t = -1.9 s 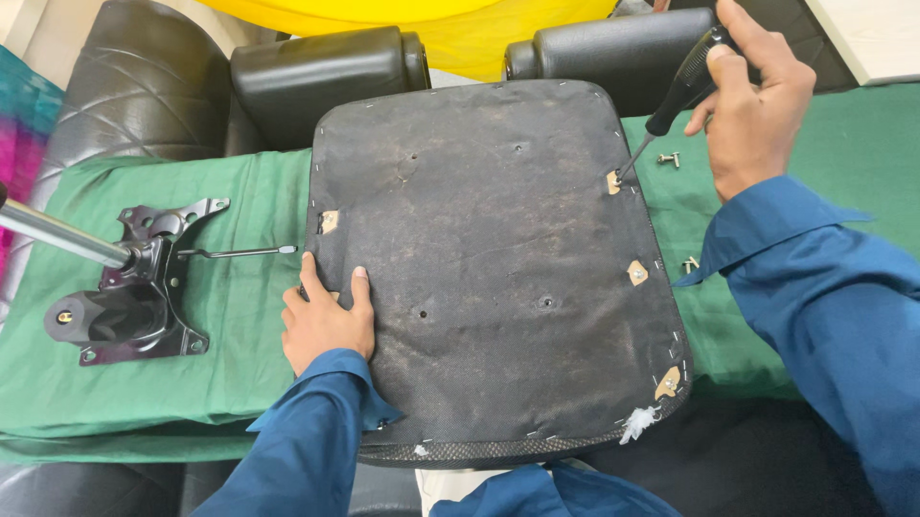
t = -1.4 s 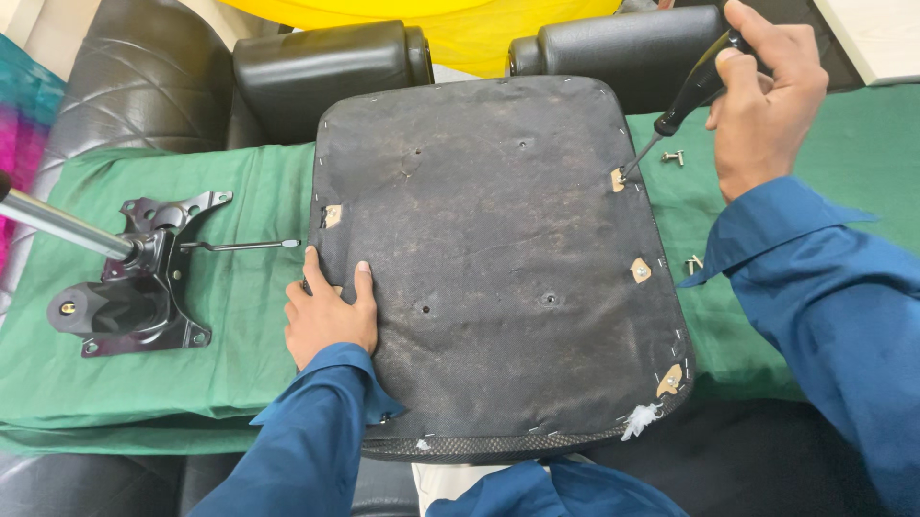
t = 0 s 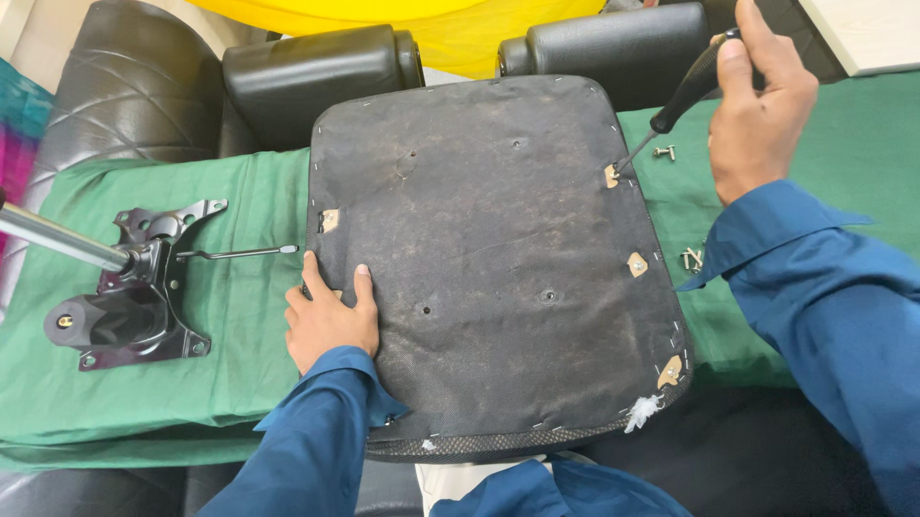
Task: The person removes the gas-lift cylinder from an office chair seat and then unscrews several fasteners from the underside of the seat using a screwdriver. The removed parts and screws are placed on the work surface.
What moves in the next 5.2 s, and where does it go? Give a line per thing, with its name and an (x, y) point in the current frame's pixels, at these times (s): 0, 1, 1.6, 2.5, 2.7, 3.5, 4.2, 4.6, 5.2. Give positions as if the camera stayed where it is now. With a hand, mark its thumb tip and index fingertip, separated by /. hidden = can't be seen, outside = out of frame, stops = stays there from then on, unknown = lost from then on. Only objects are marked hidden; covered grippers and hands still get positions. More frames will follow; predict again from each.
right hand: (732, 49)/(737, 9) (733, 56)/(722, 26) (709, 61)/(705, 39) (707, 53)/(705, 31) (690, 54)/(693, 35) (685, 59)/(698, 32) (735, 43)/(724, 26) (744, 37)/(732, 17) (759, 31)/(740, 20)

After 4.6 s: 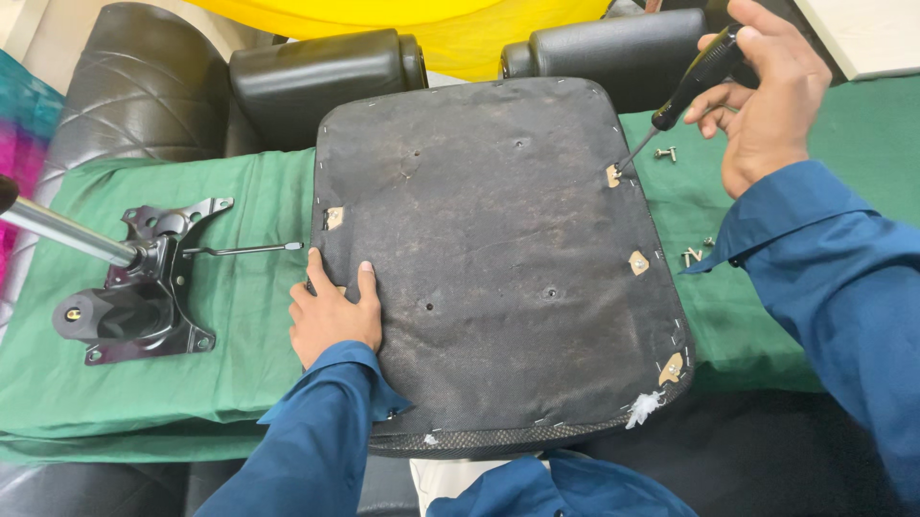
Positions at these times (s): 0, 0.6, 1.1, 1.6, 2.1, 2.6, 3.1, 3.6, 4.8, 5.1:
right hand: (746, 35)/(734, 15) (761, 29)/(742, 19) (763, 31)/(749, 19) (728, 20)/(725, 8) (720, 22)/(719, 19) (745, 34)/(732, 24) (731, 22)/(733, 2) (738, 30)/(741, 12) (742, 32)/(740, 8) (734, 29)/(734, 20)

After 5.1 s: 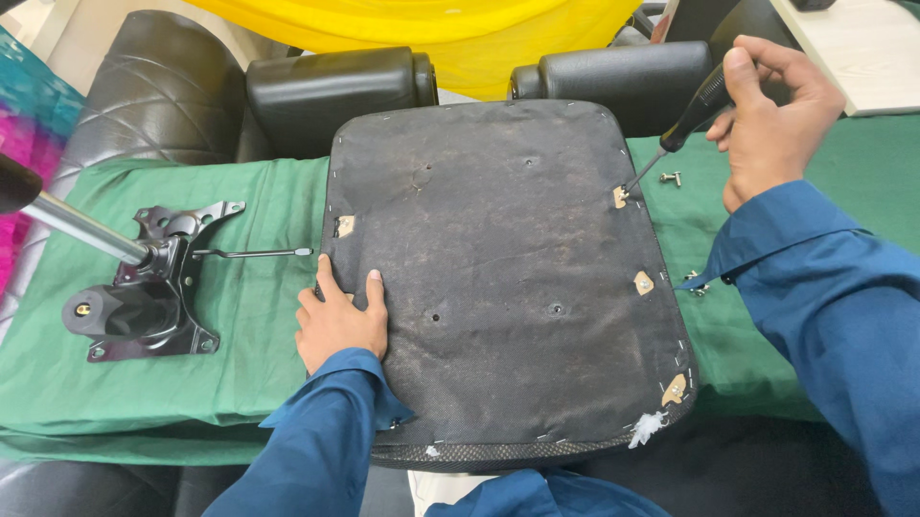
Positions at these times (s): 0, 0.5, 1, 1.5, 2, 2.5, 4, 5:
right hand: (736, 54)/(736, 46) (734, 47)/(729, 38) (738, 54)/(732, 36) (718, 52)/(713, 26) (730, 57)/(722, 28) (735, 48)/(742, 13) (724, 49)/(727, 32) (711, 49)/(710, 36)

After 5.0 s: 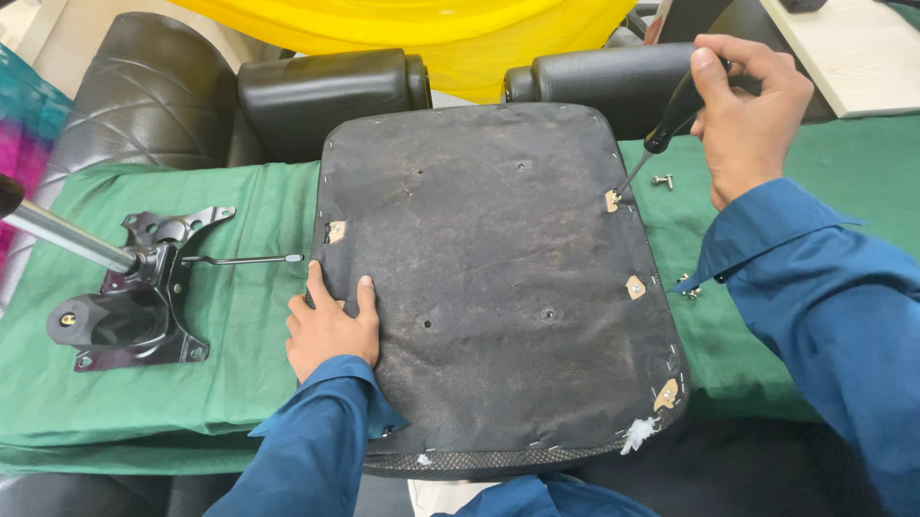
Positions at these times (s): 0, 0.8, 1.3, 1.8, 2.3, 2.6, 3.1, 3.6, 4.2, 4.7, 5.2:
right hand: (703, 57)/(702, 45) (713, 52)/(703, 44) (726, 56)/(712, 56) (727, 58)/(715, 54) (718, 59)/(717, 54) (733, 66)/(726, 50) (739, 62)/(727, 51) (736, 52)/(722, 44) (736, 49)/(726, 52) (740, 61)/(724, 54) (730, 57)/(722, 48)

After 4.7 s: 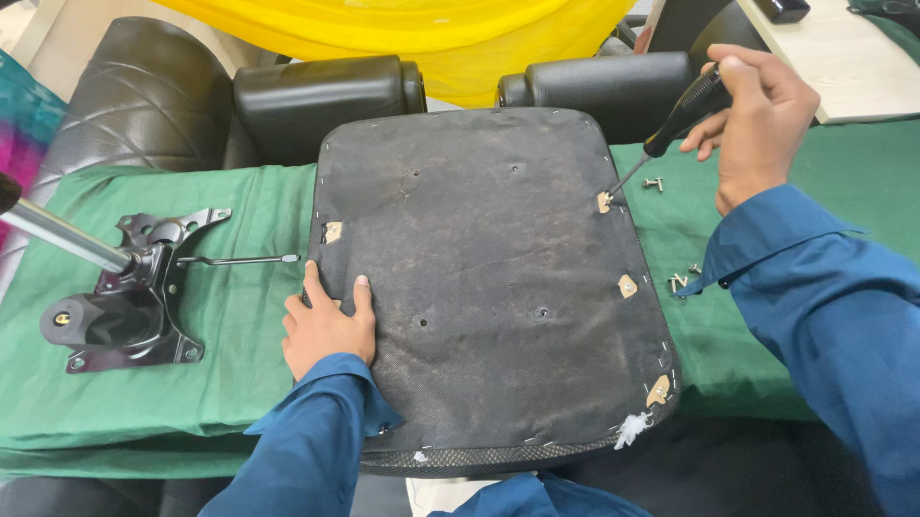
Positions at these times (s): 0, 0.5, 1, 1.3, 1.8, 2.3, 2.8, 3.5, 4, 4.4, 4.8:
right hand: (728, 66)/(713, 59) (718, 62)/(711, 53) (717, 61)/(707, 47) (717, 68)/(712, 41) (709, 77)/(696, 53) (711, 58)/(695, 45) (719, 66)/(709, 50) (721, 61)/(720, 46) (709, 64)/(712, 46) (700, 62)/(704, 46) (697, 57)/(699, 42)

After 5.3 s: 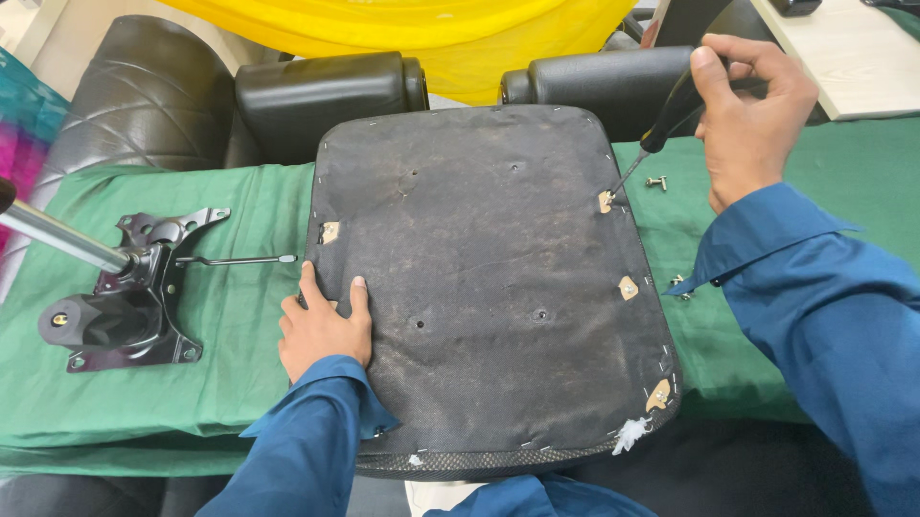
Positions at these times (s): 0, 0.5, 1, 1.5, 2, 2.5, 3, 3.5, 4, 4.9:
right hand: (702, 52)/(706, 44) (719, 58)/(723, 47) (719, 69)/(728, 41) (730, 76)/(731, 44) (728, 80)/(737, 47) (733, 77)/(730, 50) (724, 82)/(726, 54) (727, 89)/(732, 57) (733, 88)/(730, 59) (719, 71)/(721, 54)

